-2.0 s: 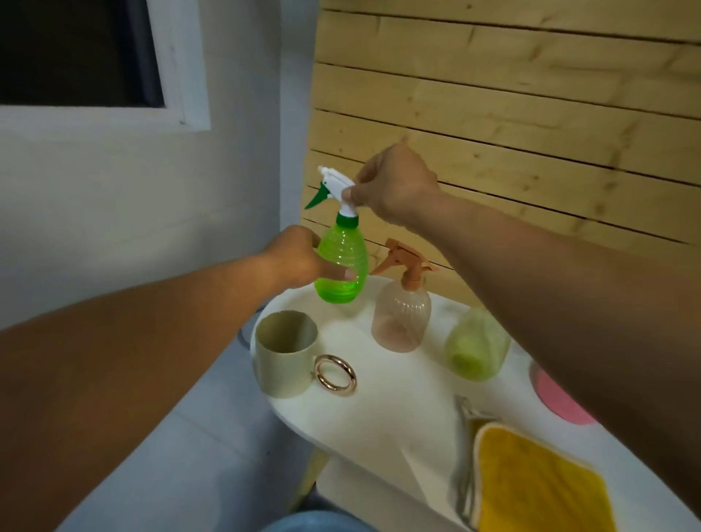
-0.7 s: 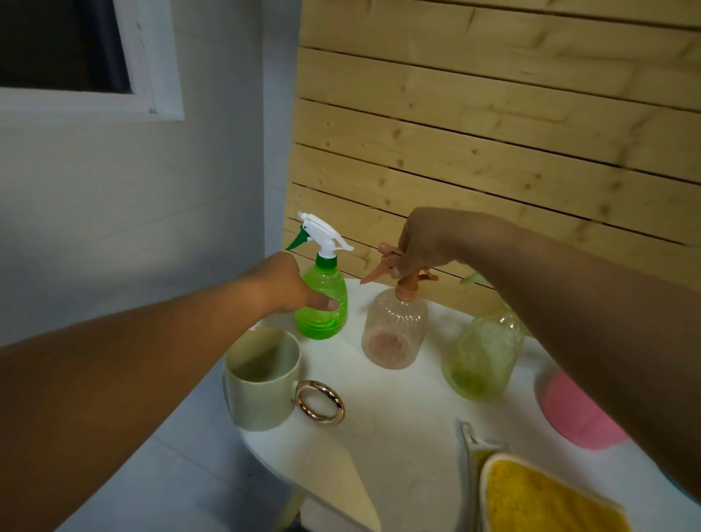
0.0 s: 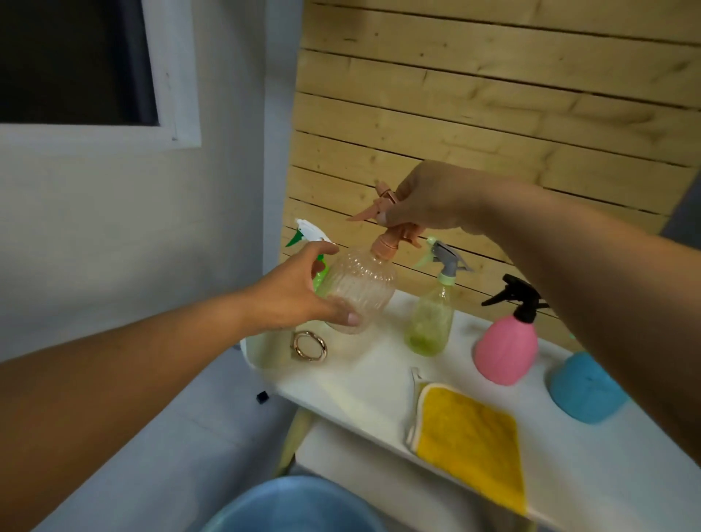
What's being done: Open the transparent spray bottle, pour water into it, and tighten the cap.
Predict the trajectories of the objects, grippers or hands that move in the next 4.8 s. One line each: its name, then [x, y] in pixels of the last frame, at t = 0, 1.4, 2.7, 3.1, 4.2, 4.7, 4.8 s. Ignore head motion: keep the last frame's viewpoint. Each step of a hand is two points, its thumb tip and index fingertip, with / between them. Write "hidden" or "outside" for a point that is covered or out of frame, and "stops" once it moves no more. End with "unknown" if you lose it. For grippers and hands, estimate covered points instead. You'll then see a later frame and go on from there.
transparent ribbed bottle: [357, 290] [282, 491] [253, 453] [259, 465] [255, 465] [229, 509] [223, 523]
orange spray head with tube: [389, 219] [373, 455] [449, 400] [445, 404] hidden hidden [447, 411]
cream mug with gold ring handle: [271, 331] [271, 331] [271, 331] [271, 331] [271, 329] [256, 385] [259, 416]
left hand: [365, 325]/[343, 249] [248, 495]/[269, 461] [228, 481]/[244, 453] outside/[262, 451] [252, 531]/[254, 427] outside/[233, 463] outside/[227, 474]
right hand: [373, 217]/[391, 228] [349, 460]/[351, 444] [439, 396]/[434, 402] [451, 394]/[463, 391] [298, 331]/[309, 343] [293, 369]/[303, 393] [297, 402]/[305, 426]

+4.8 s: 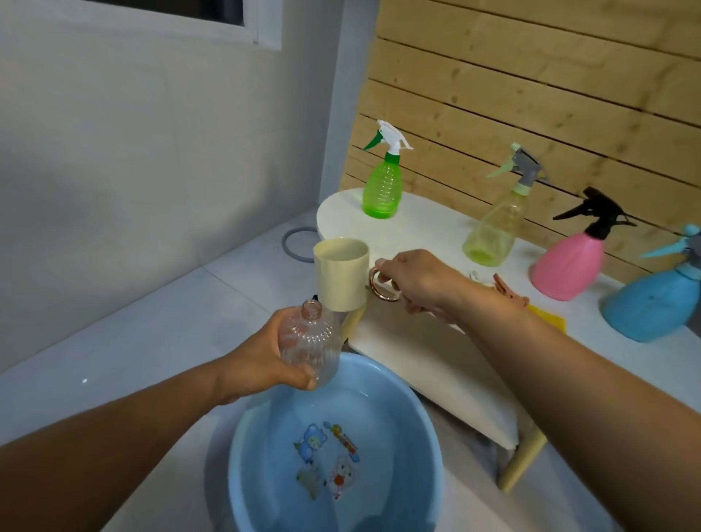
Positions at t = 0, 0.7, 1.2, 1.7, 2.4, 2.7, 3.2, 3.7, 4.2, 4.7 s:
transparent ribbed bottle: [310, 346] [309, 373] [298, 374] [296, 377] [312, 380] [323, 379] stops
cream mug with gold ring handle: [342, 274] [370, 404] [368, 419] [356, 416] [372, 340] [370, 330] [376, 334] [368, 333] [369, 327] [370, 323]
left hand: [312, 387]/[313, 314] [309, 415]/[310, 346] [300, 416]/[299, 347] [298, 417]/[298, 349] [314, 426]/[307, 348] [329, 426]/[320, 344] [333, 426]/[325, 344] stops
right hand: [378, 262]/[383, 283] [379, 396]/[387, 405] [370, 433]/[374, 429] [376, 413]/[388, 426] [409, 316]/[423, 338] [409, 306]/[428, 328] [412, 310]/[428, 327] [403, 309]/[421, 325] [404, 307]/[425, 321] [403, 305]/[423, 316]

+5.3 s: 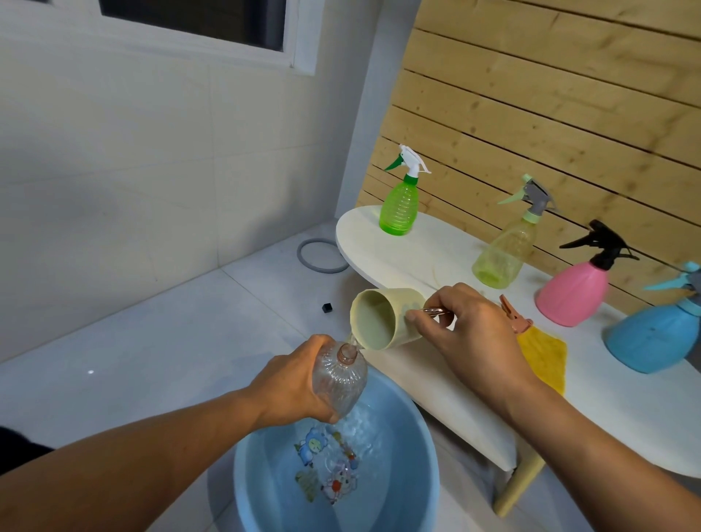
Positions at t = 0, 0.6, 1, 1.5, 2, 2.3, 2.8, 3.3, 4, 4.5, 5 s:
transparent ribbed bottle: [340, 377] [340, 377] [340, 378] [340, 379] [324, 380] [320, 375] [310, 370] [307, 378] [321, 387] [326, 379] [332, 379]
cream mug with gold ring handle: [386, 318] [384, 315] [382, 311] [377, 311] [372, 356] [361, 409] [357, 428] [350, 417] [371, 338] [369, 329] [371, 328]
left hand: [344, 426]/[339, 346] [345, 425]/[339, 346] [344, 426]/[339, 346] [340, 420]/[340, 344] [323, 420]/[325, 348] [321, 413]/[320, 345] [317, 408]/[309, 340] [310, 418]/[308, 346] [317, 426]/[321, 355] [328, 423]/[326, 345] [335, 424]/[333, 345]
right hand: [412, 311]/[429, 321] [409, 315]/[422, 319] [405, 319]/[420, 321] [398, 325]/[412, 324] [392, 342]/[407, 364] [378, 402]/[387, 415] [365, 443]/[364, 443] [374, 413]/[377, 427] [400, 324]/[419, 340] [402, 317]/[422, 334] [402, 317]/[421, 331]

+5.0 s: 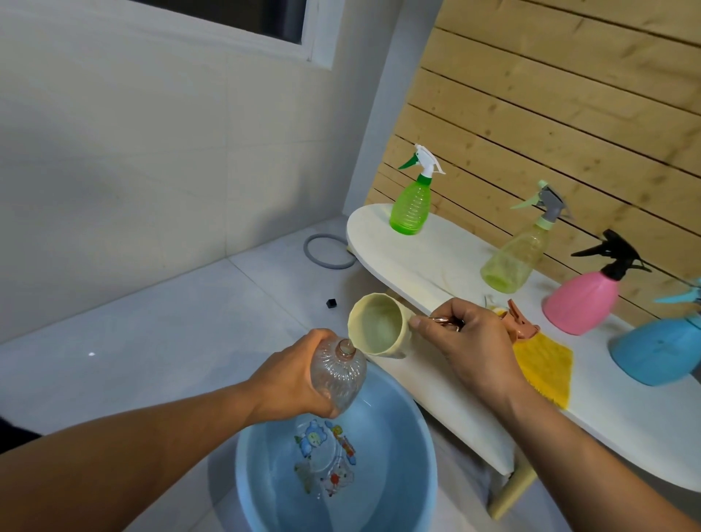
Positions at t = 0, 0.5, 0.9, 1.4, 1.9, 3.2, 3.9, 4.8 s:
transparent ribbed bottle: [338, 373] [337, 372] [339, 372] [339, 373] [338, 373] [340, 373] [326, 376] [313, 372]
cream mug with gold ring handle: [381, 325] [385, 320] [387, 317] [387, 314] [387, 312] [377, 307] [370, 370] [352, 419]
left hand: [340, 418]/[341, 340] [340, 419]/[339, 340] [342, 420]/[341, 341] [341, 420]/[341, 343] [341, 419]/[341, 342] [345, 419]/[342, 340] [328, 416]/[329, 344] [317, 412]/[314, 341]
right hand: [413, 316]/[431, 330] [414, 312]/[434, 325] [416, 311]/[434, 324] [415, 312]/[432, 320] [414, 313]/[429, 319] [398, 325]/[413, 324] [387, 356]/[402, 376] [367, 415]/[372, 428]

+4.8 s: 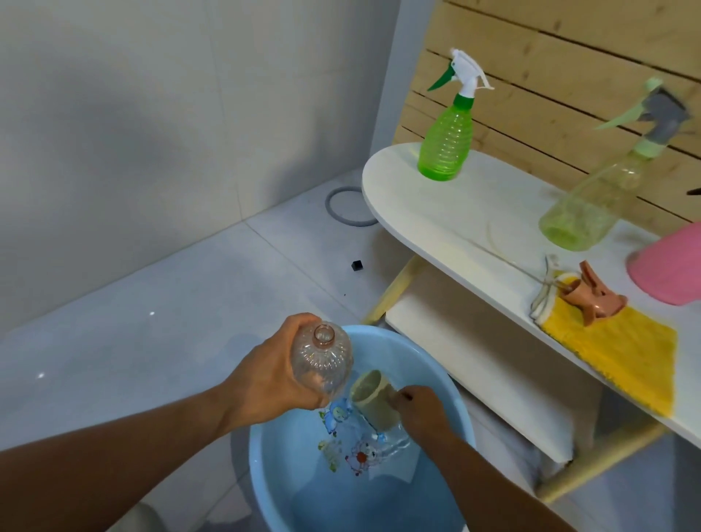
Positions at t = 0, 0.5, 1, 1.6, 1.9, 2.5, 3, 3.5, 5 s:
transparent ribbed bottle: [322, 360] [312, 374] [333, 375] [344, 371] stops
cream mug with gold ring handle: [377, 400] [379, 334] [393, 310] [391, 311] [391, 310] [395, 307] [398, 301] [397, 296] [395, 307]
left hand: [327, 407]/[323, 323] [316, 426]/[313, 335] [342, 435]/[335, 333] [351, 430]/[346, 329] [352, 428]/[344, 327] [353, 428]/[343, 327] [353, 431]/[344, 329] [352, 432]/[344, 329] [346, 424]/[342, 329]
right hand: [394, 396]/[399, 412] [413, 323]/[430, 342] [441, 297]/[464, 317] [435, 300]/[462, 320] [435, 301]/[461, 320] [436, 301]/[463, 317] [439, 298]/[462, 312] [436, 301]/[457, 307] [426, 300]/[446, 323]

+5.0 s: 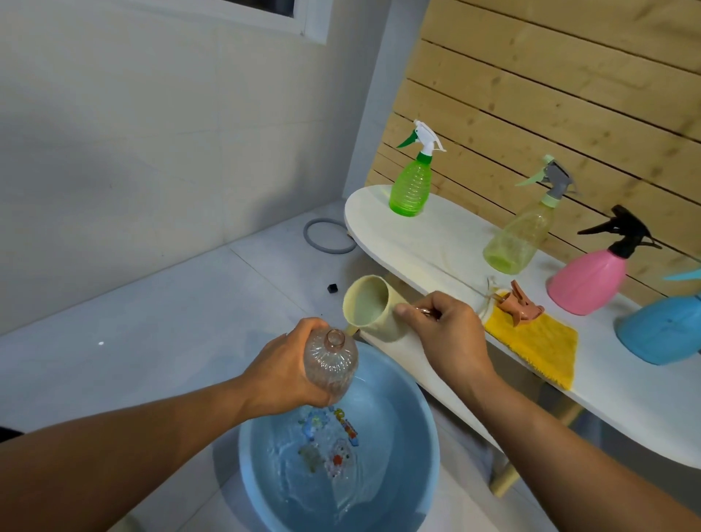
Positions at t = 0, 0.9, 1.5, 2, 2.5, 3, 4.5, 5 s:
transparent ribbed bottle: [331, 362] [314, 359] [306, 370] [328, 363] [335, 356] [336, 357] [345, 356] [346, 358]
cream mug with gold ring handle: [376, 308] [360, 420] [367, 354] [371, 307] [372, 302] [380, 302] [391, 297] [406, 296]
left hand: [336, 404]/[332, 329] [320, 398]/[315, 329] [313, 413]/[308, 340] [336, 405]/[328, 333] [343, 397]/[334, 326] [346, 398]/[336, 326] [354, 398]/[345, 325] [353, 400]/[347, 326]
right hand: [399, 302]/[414, 320] [366, 432]/[367, 436] [392, 346]/[402, 363] [408, 296]/[420, 315] [405, 291]/[420, 306] [408, 292]/[425, 306] [416, 293]/[431, 302] [427, 294]/[441, 303]

